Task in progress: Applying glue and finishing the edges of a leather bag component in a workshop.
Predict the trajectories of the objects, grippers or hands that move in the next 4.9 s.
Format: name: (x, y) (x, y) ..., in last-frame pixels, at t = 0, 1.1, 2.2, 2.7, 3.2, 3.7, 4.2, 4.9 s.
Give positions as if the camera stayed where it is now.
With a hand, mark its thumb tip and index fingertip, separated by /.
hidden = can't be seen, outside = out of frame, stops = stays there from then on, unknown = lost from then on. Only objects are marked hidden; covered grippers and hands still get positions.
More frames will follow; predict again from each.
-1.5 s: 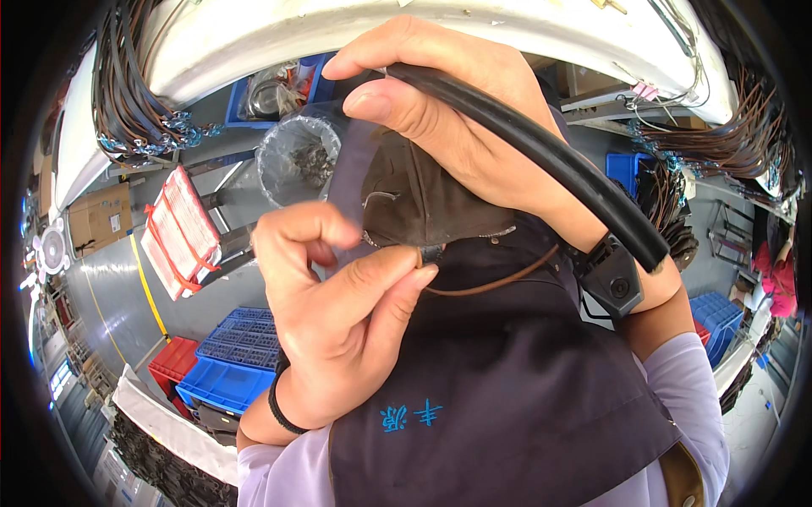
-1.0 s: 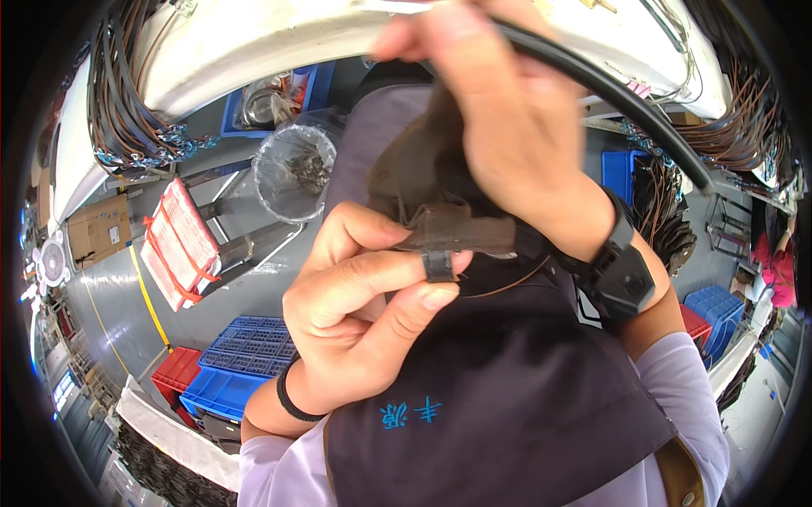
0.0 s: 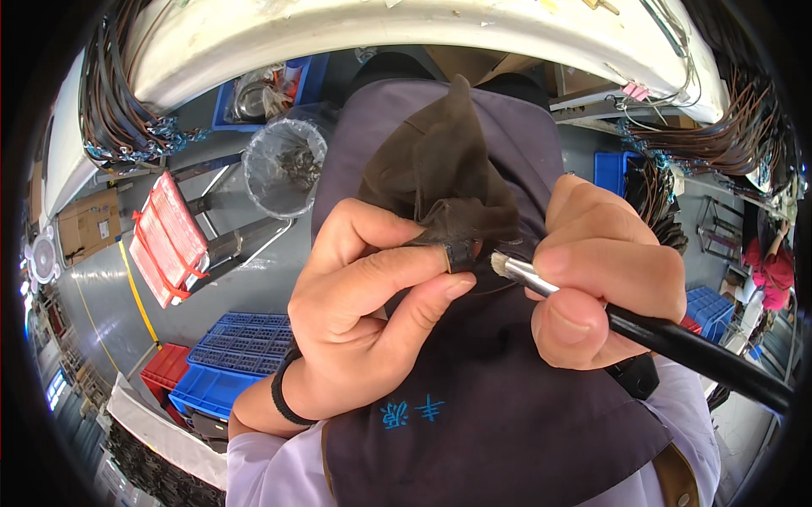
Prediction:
dark brown fabric pouch with leather strap: (438, 175) (429, 180) (406, 175) (411, 164) (418, 145) (423, 133) (424, 139) (427, 162)
black-handled glue brush: (647, 332) (615, 325) (597, 334) (707, 39) outside outside stops
off-white rubber eraser block: hidden outside outside outside outside (620, 1) (587, 54) hidden
left hand: (462, 283)/(453, 258) (453, 278)/(451, 264) (427, 273)/(428, 258) (427, 260)/(425, 244) (427, 241)/(421, 223) (430, 227)/(435, 201) (434, 240)/(439, 212) (397, 266)/(401, 245)
right hand: (530, 316)/(549, 257) (506, 322)/(508, 277) (471, 265)/(494, 255) (615, 84)/(604, 97) outside/(576, 7) outside (578, 41)/(594, 43) (451, 140)/(452, 131)

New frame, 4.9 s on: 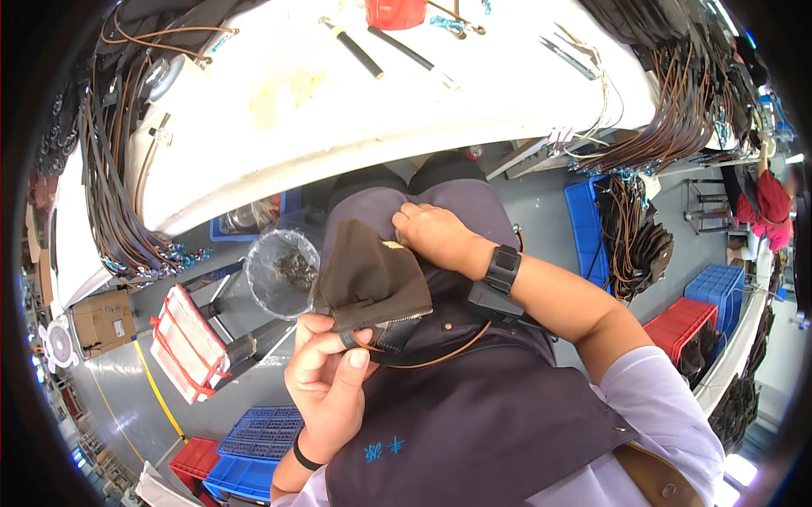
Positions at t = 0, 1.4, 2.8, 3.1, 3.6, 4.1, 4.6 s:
dark brown fabric pouch with leather strap: (370, 281) (383, 270) (388, 290) (386, 286) (393, 284) (401, 288) (399, 292)
off-white rubber eraser block: hidden (449, 310) (443, 322) (438, 326) (395, 353) (436, 350) (443, 313)
left hand: (365, 355)/(364, 341) (414, 344)/(404, 323) (420, 355)/(421, 341) (414, 348)/(411, 341) (422, 353)/(425, 351) (431, 359)/(419, 354) (434, 368)/(426, 363)
right hand: (411, 234)/(410, 226) (456, 333)/(447, 291) (442, 329)/(435, 299) (438, 331)/(433, 309) (414, 340)/(399, 330) (448, 354)/(433, 330) (451, 315)/(443, 289)

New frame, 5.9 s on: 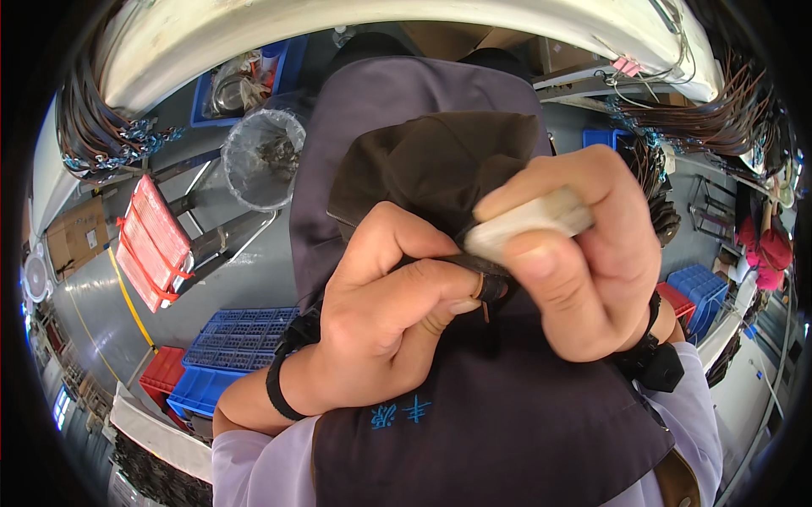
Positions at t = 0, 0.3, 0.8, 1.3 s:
dark brown fabric pouch with leather strap: (429, 170) (435, 164) (417, 164) (400, 166)
off-white rubber eraser block: (529, 224) (475, 267) (522, 159) (487, 132)
left hand: (464, 287)/(470, 287) (472, 279)/(475, 273) (471, 284)/(467, 279) (447, 272)/(446, 262)
right hand: (507, 257)/(501, 198) (458, 261)/(460, 236) (500, 190)/(485, 151) (459, 163)/(454, 129)

